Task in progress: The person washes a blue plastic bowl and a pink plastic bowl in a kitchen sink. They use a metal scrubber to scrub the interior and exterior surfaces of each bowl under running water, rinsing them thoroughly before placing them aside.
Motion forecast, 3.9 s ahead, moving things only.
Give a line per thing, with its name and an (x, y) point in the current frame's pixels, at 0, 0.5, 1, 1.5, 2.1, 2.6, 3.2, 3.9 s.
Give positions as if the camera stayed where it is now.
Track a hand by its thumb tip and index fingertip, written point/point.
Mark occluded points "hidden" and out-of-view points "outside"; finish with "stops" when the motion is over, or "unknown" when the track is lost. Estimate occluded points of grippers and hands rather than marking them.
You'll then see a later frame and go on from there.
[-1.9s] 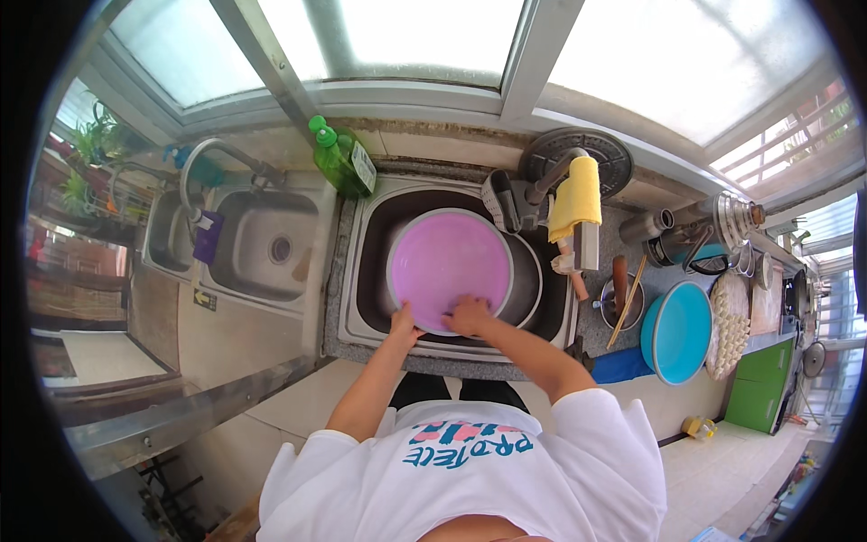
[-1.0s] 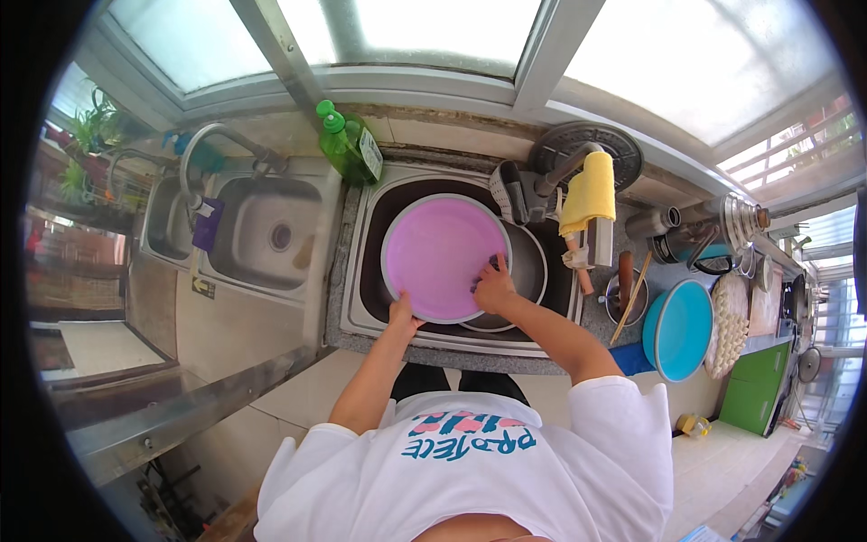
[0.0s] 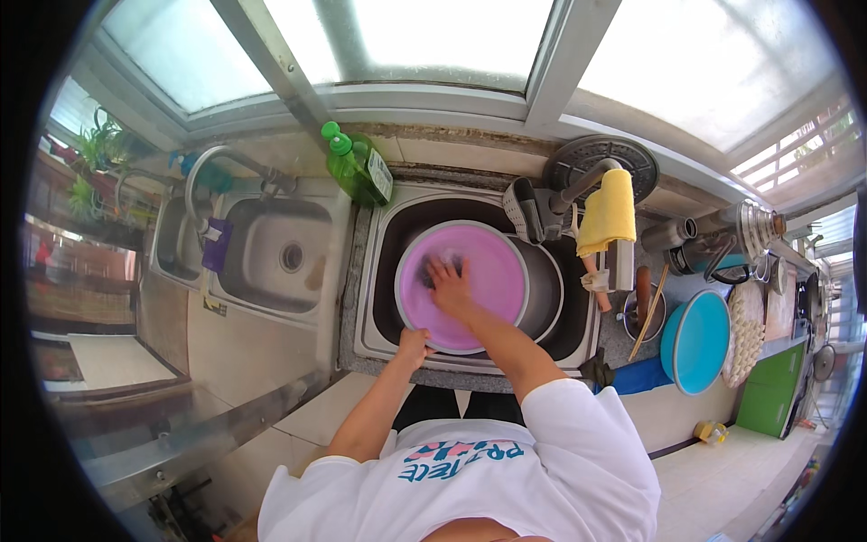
steel wool scrubber: (439, 270) (458, 309) (476, 272) (431, 325) (448, 332) (470, 324) (462, 325) (461, 330)
left hand: (430, 332)/(429, 321) (433, 334)/(432, 322) (431, 334)/(430, 323) (425, 316)/(427, 311) (410, 305)/(415, 304) (416, 309)/(429, 313) (418, 310)/(431, 313) (411, 302)/(423, 309)
right hand: (431, 290)/(431, 265) (452, 330)/(462, 310) (468, 288)/(477, 268) (428, 320)/(436, 322) (448, 350)/(453, 332) (462, 340)/(472, 322) (459, 330)/(469, 324) (464, 348)/(465, 327)

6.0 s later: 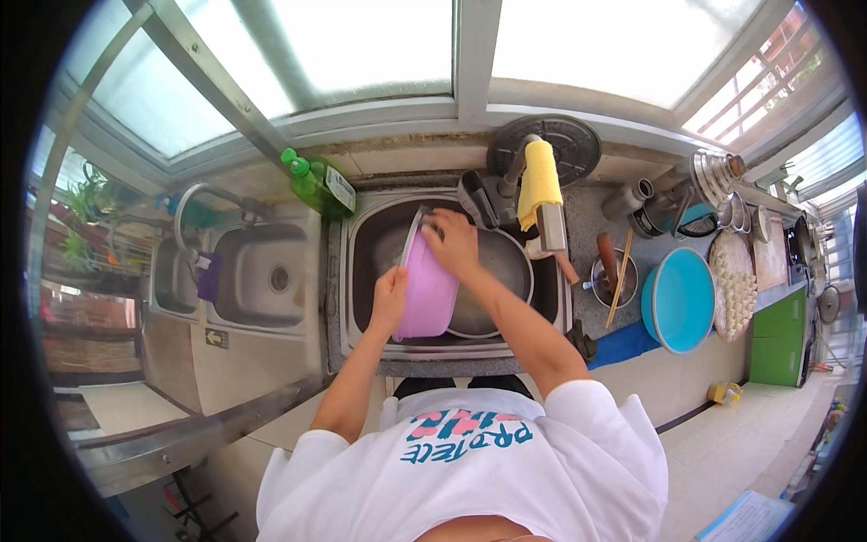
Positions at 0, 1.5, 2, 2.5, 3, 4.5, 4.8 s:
pink plastic bowl: (427, 275) (401, 292) (401, 296) (405, 288) (401, 287) (409, 291) (413, 292)
steel wool scrubber: (433, 225) (380, 270) (390, 284) (409, 272) (405, 293) (413, 278) (420, 276)
left hand: (401, 269)/(411, 281) (371, 286)/(402, 281) (361, 298)/(397, 283) (424, 339)/(425, 316) (404, 321)/(403, 285) (394, 333)/(400, 290) (394, 340)/(407, 309)
right hand: (422, 239)/(425, 226) (379, 286)/(378, 272) (386, 310)/(383, 298) (396, 299)/(394, 282) (406, 315)/(398, 296) (399, 253)/(405, 251) (409, 249)/(404, 237)

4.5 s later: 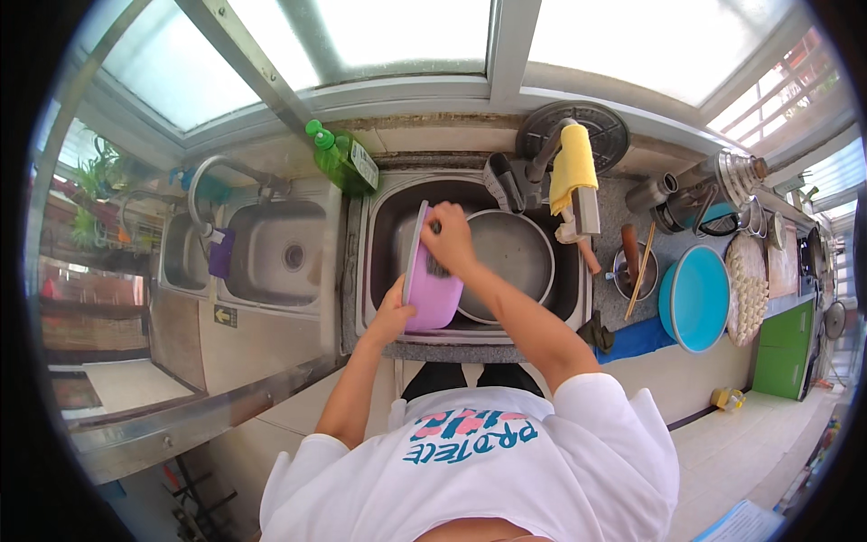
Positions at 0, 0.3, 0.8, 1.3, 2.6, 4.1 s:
steel wool scrubber: (438, 257) (444, 256) (439, 261) (451, 249) (445, 220) (436, 233)
left hand: (413, 313)/(422, 270) (413, 321)/(428, 290) (418, 304)/(424, 258) (421, 320)/(429, 275) stops
right hand: (424, 232)/(431, 229) (434, 227)/(429, 216) (430, 239)/(434, 234) (441, 222)/(436, 215) (438, 228)/(436, 205) (427, 223)/(427, 208)

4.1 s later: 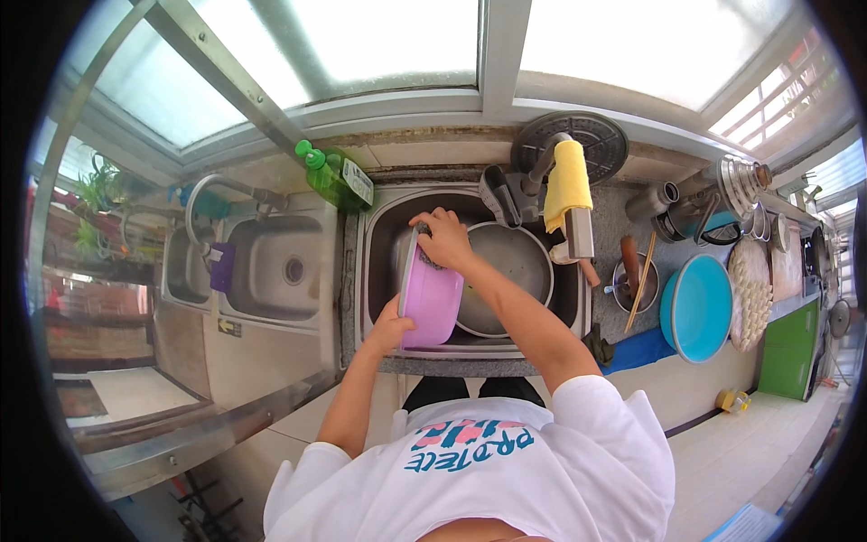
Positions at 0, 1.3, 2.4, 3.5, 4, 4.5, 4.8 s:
pink plastic bowl: (429, 287) (417, 285) (401, 277) (410, 275) (414, 275) (400, 278) (411, 276)
steel wool scrubber: (432, 251) (408, 274) (489, 281) (412, 277) (419, 264) (399, 264) (415, 236)
left hand: (412, 324)/(421, 293) (393, 289)/(398, 286) (378, 305)/(381, 295) (380, 274)/(397, 272) (403, 300)/(408, 293) (362, 282)/(385, 272) (386, 287)/(394, 294)
right hand: (423, 241)/(422, 226) (406, 273)/(404, 254) (484, 282)/(488, 267) (403, 302)/(396, 289) (411, 275)/(396, 252) (385, 288)/(373, 272) (400, 254)/(385, 236)

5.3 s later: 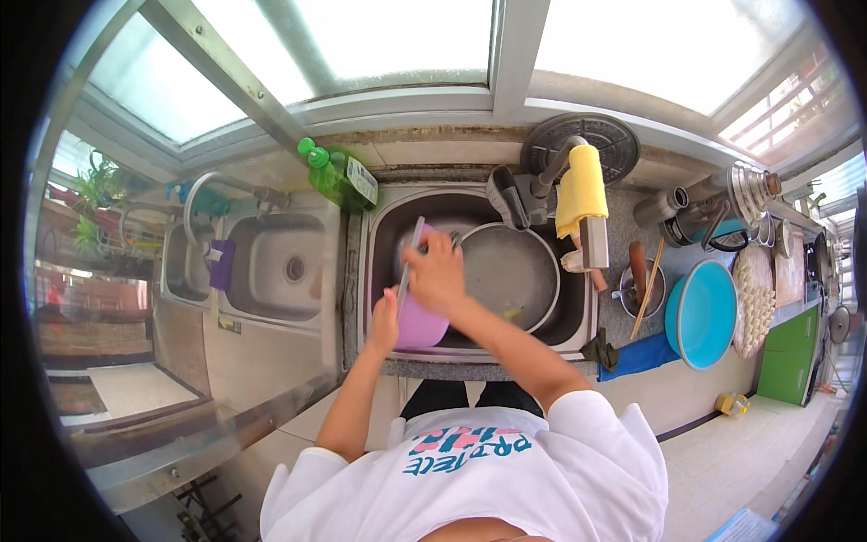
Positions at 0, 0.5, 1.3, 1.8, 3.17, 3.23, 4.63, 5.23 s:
pink plastic bowl: (421, 285) (426, 287) (425, 288) (411, 289) (422, 294) (424, 292) (433, 271) (429, 276)
steel wool scrubber: (436, 249) (433, 255) (430, 239) (468, 276) (471, 276) (469, 276) (449, 274) (443, 260)
left hand: (389, 292)/(406, 307) (394, 292)/(396, 312) (403, 295)/(410, 295) (360, 297)/(374, 287) (374, 295)/(389, 289) (376, 293)/(390, 287) (422, 288)/(422, 282) (428, 307)/(426, 298)
right hand: (413, 269)/(408, 260) (408, 276)/(396, 249) (418, 250)/(417, 234) (467, 254)/(462, 253) (457, 274)/(469, 256) (451, 279)/(465, 258) (436, 291)/(436, 263) (425, 275)/(413, 255)

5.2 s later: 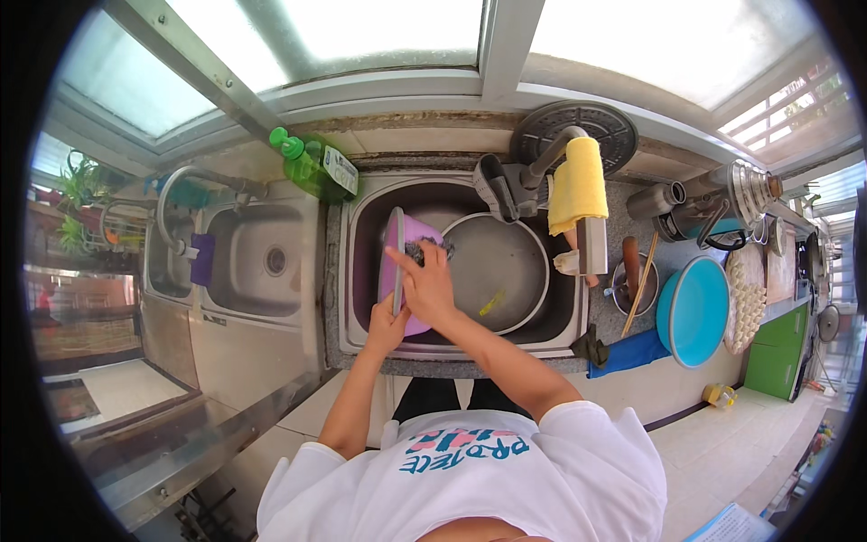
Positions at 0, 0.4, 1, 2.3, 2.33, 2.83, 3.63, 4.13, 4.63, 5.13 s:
pink plastic bowl: (412, 271) (410, 271) (407, 275) (410, 265) (408, 266) (413, 265) (436, 247) (458, 252) (441, 246) (427, 257)
steel wool scrubber: (427, 255) (424, 256) (422, 265) (507, 265) (498, 269) (482, 255) (452, 307) (476, 305) (432, 300) (458, 313)
left hand: (412, 303)/(409, 294) (413, 295)/(407, 274) (400, 294)/(402, 286) (416, 296)/(412, 283) (416, 299)/(411, 287) (444, 305)/(439, 292) (425, 316)/(425, 315) (467, 280)/(464, 272) (401, 289)/(412, 284) (381, 279)/(396, 281)
right hand: (407, 270)/(394, 249) (399, 271)/(396, 247) (411, 265)/(403, 238) (504, 259)/(518, 247) (498, 267)/(510, 252) (473, 256)/(477, 233) (460, 311)/(453, 299) (474, 312)/(471, 295) (434, 311)/(435, 292) (459, 315)/(447, 305)

